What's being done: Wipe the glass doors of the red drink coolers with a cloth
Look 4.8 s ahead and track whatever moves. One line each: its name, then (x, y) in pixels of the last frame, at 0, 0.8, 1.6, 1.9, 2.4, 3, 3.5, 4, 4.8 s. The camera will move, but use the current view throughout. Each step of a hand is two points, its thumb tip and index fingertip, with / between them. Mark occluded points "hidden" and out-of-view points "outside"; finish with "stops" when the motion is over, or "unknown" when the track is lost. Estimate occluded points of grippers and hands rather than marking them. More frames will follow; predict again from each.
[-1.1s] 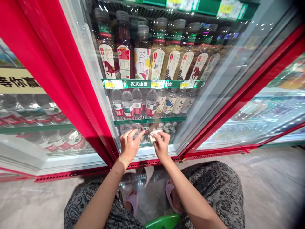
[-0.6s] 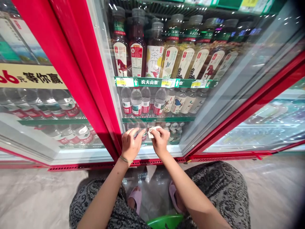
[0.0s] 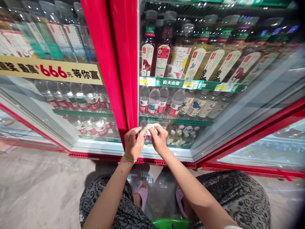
small white cloth: (151, 128) (145, 129) (173, 126) (179, 137) (195, 134) (221, 130) (237, 130) (234, 133) (222, 133)
left hand: (142, 135)/(146, 128) (135, 132)/(139, 126) (156, 134)/(163, 129) (165, 135)/(172, 131) (175, 135)/(185, 132) (194, 136)/(203, 133) (210, 135)/(220, 132) (204, 134)/(215, 130) (187, 135)/(198, 131)
right hand: (151, 134)/(148, 130) (146, 135)/(142, 130) (171, 131)/(169, 126) (179, 139)/(176, 135) (196, 137)/(193, 133) (217, 135)/(216, 130) (230, 136)/(231, 131) (230, 136)/(237, 131) (220, 137)/(225, 131)

